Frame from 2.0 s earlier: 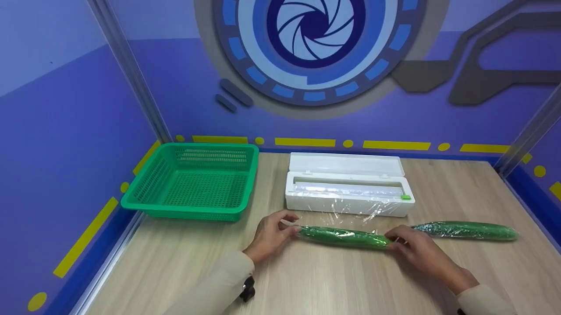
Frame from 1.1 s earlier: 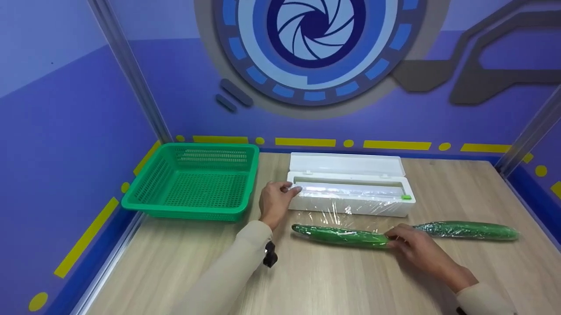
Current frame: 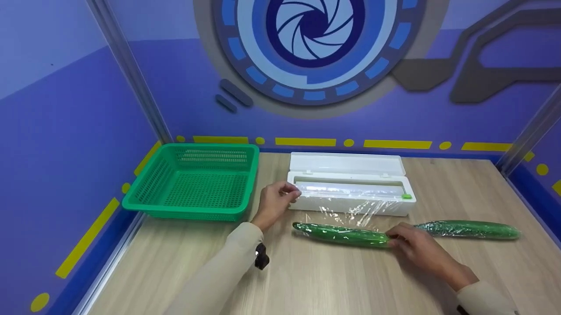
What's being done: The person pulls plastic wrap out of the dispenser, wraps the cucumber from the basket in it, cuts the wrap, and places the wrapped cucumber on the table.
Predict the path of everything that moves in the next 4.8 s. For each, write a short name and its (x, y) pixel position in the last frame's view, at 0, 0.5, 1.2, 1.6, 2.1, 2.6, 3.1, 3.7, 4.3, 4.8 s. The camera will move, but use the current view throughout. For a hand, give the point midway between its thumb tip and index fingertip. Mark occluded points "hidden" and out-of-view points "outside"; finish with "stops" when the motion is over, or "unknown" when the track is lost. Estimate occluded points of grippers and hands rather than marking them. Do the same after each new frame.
clear plastic wrap sheet: (348, 214) (348, 216) (351, 222) (353, 223) (353, 225) (353, 226) (353, 227) (353, 227) (352, 229) (350, 234)
left hand: (302, 195) (304, 207) (304, 227) (305, 226) (309, 230) (308, 231) stops
right hand: (388, 242) (389, 242) (389, 242) (390, 242) (389, 242) (390, 241) (391, 242) (397, 219) (399, 208) (408, 237)

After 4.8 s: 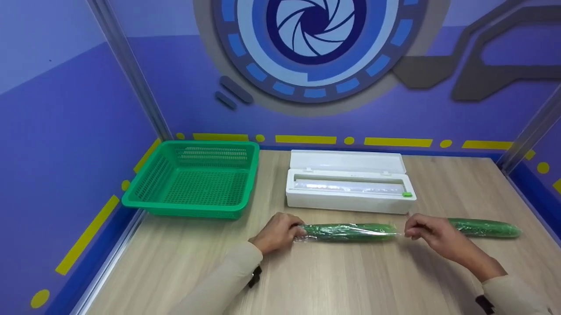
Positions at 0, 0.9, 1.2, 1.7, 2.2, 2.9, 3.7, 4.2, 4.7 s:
right hand: (408, 235) (393, 233) (392, 235) (392, 234) (390, 236) (390, 240) (389, 245) (388, 239) (389, 244)

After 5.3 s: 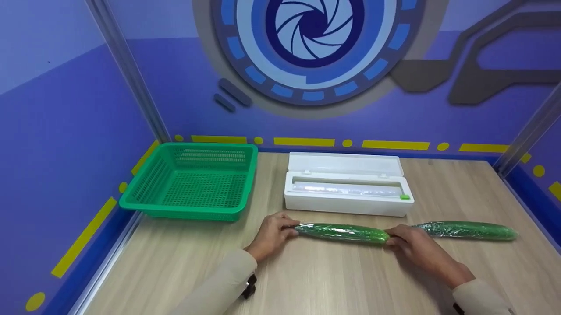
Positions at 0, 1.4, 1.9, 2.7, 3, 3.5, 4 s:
green cucumber: (342, 233) (340, 237) (340, 238) (342, 239) (348, 242) (363, 247) (382, 251)
clear plastic wrap sheet: (342, 233) (340, 237) (340, 238) (342, 239) (348, 242) (363, 247) (382, 251)
left hand: (302, 230) (300, 232) (301, 233) (302, 234) (307, 237) (321, 243) (338, 249)
right hand: (386, 239) (387, 245) (386, 242) (388, 243) (394, 245) (409, 249) (429, 254)

